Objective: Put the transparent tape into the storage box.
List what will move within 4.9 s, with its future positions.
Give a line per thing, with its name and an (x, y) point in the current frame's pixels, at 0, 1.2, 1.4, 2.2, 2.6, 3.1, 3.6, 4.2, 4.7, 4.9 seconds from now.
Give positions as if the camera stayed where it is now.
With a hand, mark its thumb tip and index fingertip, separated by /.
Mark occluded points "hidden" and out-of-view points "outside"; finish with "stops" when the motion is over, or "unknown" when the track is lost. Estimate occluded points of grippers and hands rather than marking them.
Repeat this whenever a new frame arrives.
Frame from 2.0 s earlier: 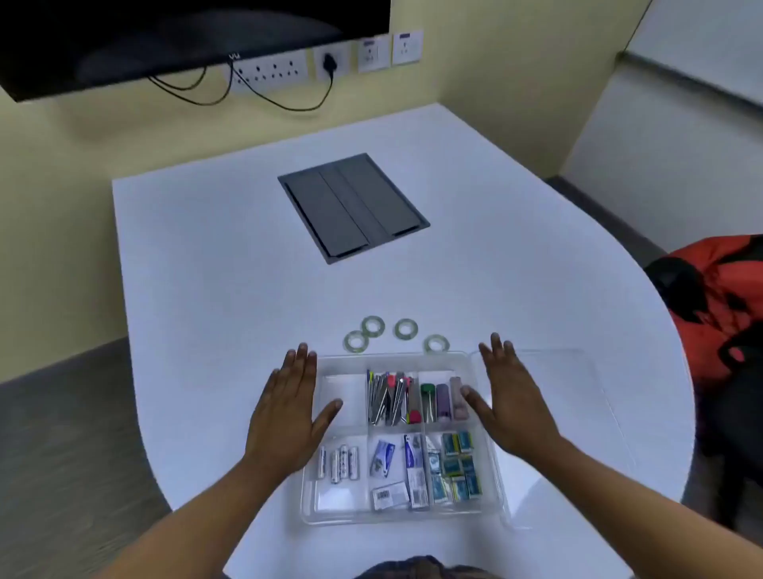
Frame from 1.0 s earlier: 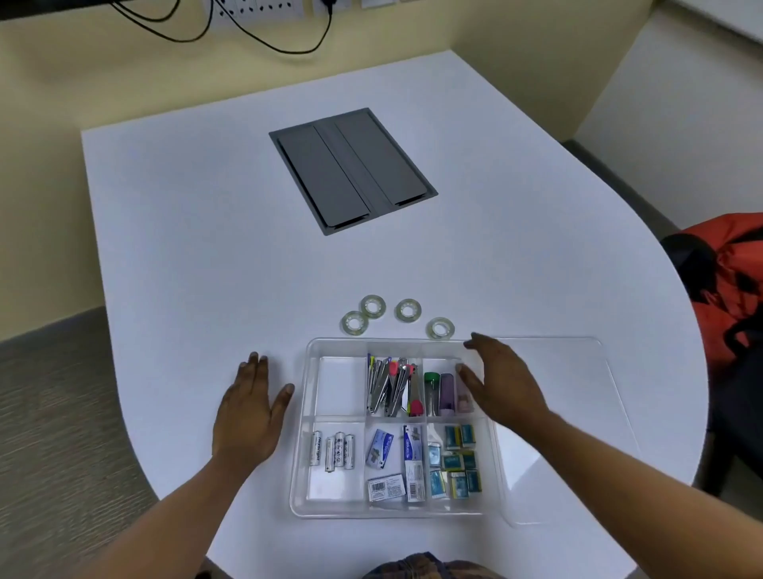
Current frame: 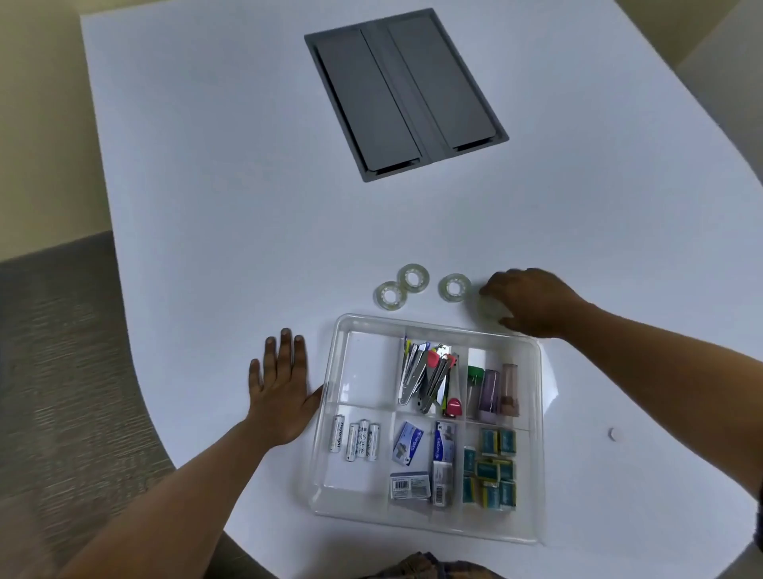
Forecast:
transparent tape roll: (490, 303) (374, 386) stops
transparent tape roll: (454, 288) (454, 288) (454, 288) (452, 277) (367, 370) (355, 385) stops
transparent tape roll: (390, 295) (390, 295) (390, 295) (390, 295) (390, 295) (390, 295) (390, 295) (392, 295) (392, 288) (389, 271)
left hand: (324, 381)/(293, 338) (326, 387)/(292, 338) (326, 387)/(291, 338) (328, 385)/(292, 337) (326, 387)/(291, 337) (327, 387)/(293, 337) (324, 383)/(294, 338) (400, 289)/(378, 271) (403, 304)/(385, 282) (407, 285)/(384, 266)
right hand: (499, 319)/(483, 288) (378, 389)/(377, 385) (410, 329)/(404, 328) (445, 294)/(454, 265) (374, 386)/(367, 370) (366, 393)/(353, 368) (436, 364)/(451, 316) stops

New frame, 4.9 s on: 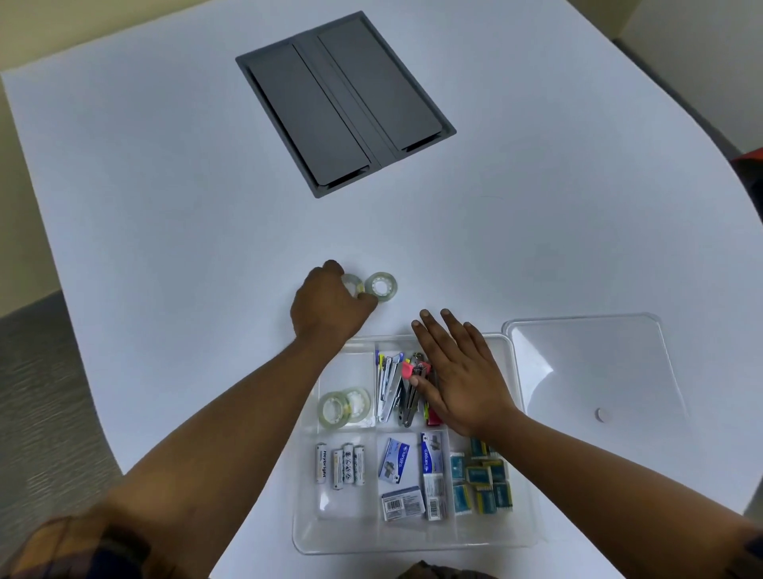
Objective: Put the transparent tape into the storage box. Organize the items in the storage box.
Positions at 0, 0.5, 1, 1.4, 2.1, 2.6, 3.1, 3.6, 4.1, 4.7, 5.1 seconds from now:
transparent tape roll: (351, 286) (348, 396) (358, 393) (357, 383) (357, 383) (357, 383) (357, 383) (357, 383) (357, 383) (353, 388) (350, 392)
transparent tape roll: (380, 285) (380, 285) (380, 285) (380, 285) (381, 284) (370, 288) (325, 363) (343, 374) stops
left hand: (369, 299)/(344, 283) (361, 414)/(349, 371) (368, 409)/(357, 362) (350, 335)/(336, 311) (382, 315)/(379, 302) (377, 307)/(369, 277) (334, 384)/(322, 343) (345, 391)/(334, 363) (287, 378)/(265, 356) (296, 424)/(265, 385) (300, 426)/(272, 383)
right hand: (414, 370)/(419, 322) (415, 372)/(420, 323) (415, 371)/(419, 323) (414, 371)/(419, 323) (416, 370)/(420, 322) (416, 370)/(420, 322) (415, 371)/(419, 323) (416, 371)/(420, 323) (411, 369)/(418, 326) (369, 394)/(366, 386) (361, 406)/(363, 399)

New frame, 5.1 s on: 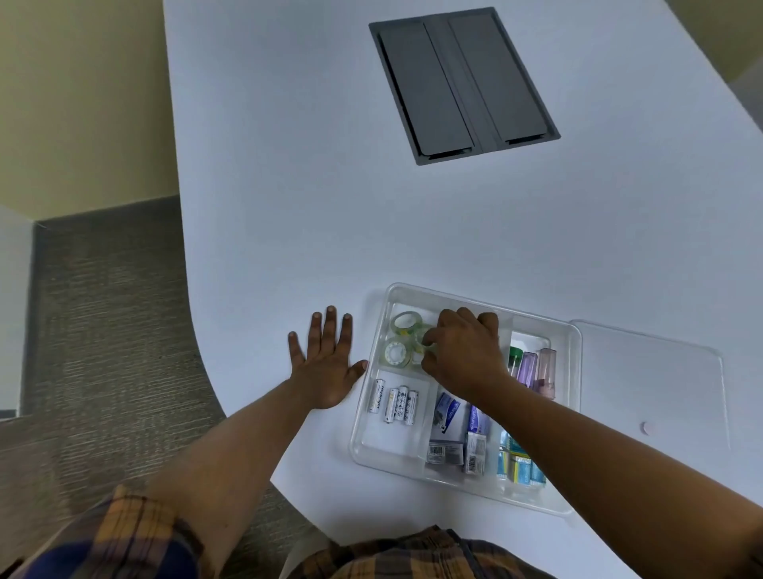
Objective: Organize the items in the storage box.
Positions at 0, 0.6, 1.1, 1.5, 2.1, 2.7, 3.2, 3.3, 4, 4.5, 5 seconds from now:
transparent tape roll: (396, 352) (396, 352) (396, 352) (396, 352) (397, 353) (416, 348) (415, 344) (415, 344) (434, 353) stops
transparent tape roll: (422, 338) (415, 321) (410, 322) (405, 320) (411, 314) stops
clear compartment storage box: (470, 396) (470, 396) (470, 396) (470, 396) (470, 396) (470, 396) (470, 396) (470, 396) (470, 396) (475, 398) (500, 399)
left hand: (363, 359)/(345, 316) (364, 362)/(344, 317) (365, 368)/(346, 317) (365, 367)/(347, 316) (365, 366)/(346, 316) (366, 366)/(345, 316) (365, 366)/(345, 316) (366, 366)/(346, 316) (358, 363)/(338, 315) (411, 374)/(376, 342) (416, 345)/(391, 327)
right hand: (429, 352)/(429, 349) (425, 333)/(426, 329) (432, 343)/(424, 339) (427, 339)/(411, 332) (397, 345)/(420, 345) (424, 336)/(434, 339) (436, 355)/(423, 349) (435, 356)/(426, 352) (469, 373)/(459, 345) (588, 468)/(609, 478) (557, 524)/(573, 507)

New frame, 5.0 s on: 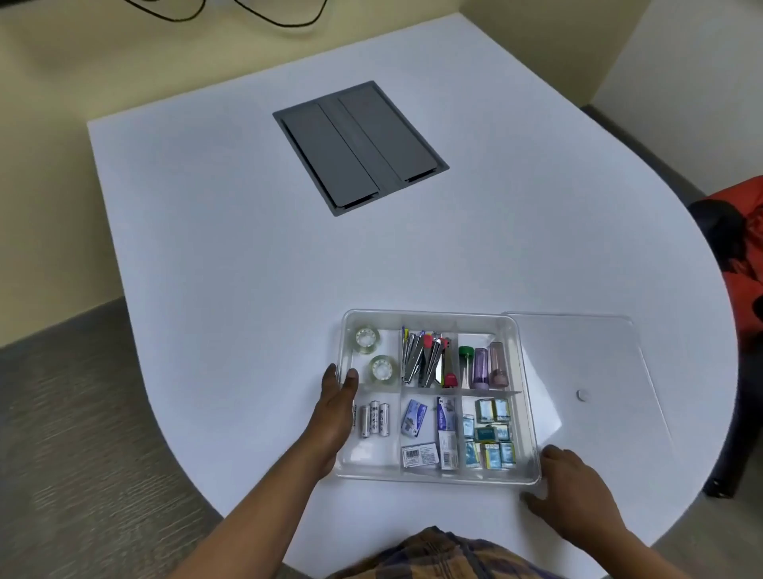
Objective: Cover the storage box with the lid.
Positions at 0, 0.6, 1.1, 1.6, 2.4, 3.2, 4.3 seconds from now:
clear plastic lid: (583, 395) (583, 288) (457, 225) (426, 310) (435, 386) (435, 345) (435, 347)
clear compartment storage box: (434, 395) (434, 398) (436, 400) (436, 400) (436, 400) (438, 351) (441, 346)
left hand: (350, 367)/(332, 358) (352, 364)/(331, 347) (323, 316)/(282, 277) (309, 342)/(319, 344) (352, 421)/(334, 406) (363, 395)/(342, 318) (356, 357)/(363, 275)
right hand: (521, 499)/(532, 480) (612, 375)/(611, 365) (585, 252)/(614, 244) (553, 274)/(564, 261) (527, 400)/(527, 370) (503, 393)/(512, 320) (498, 363)/(505, 276)

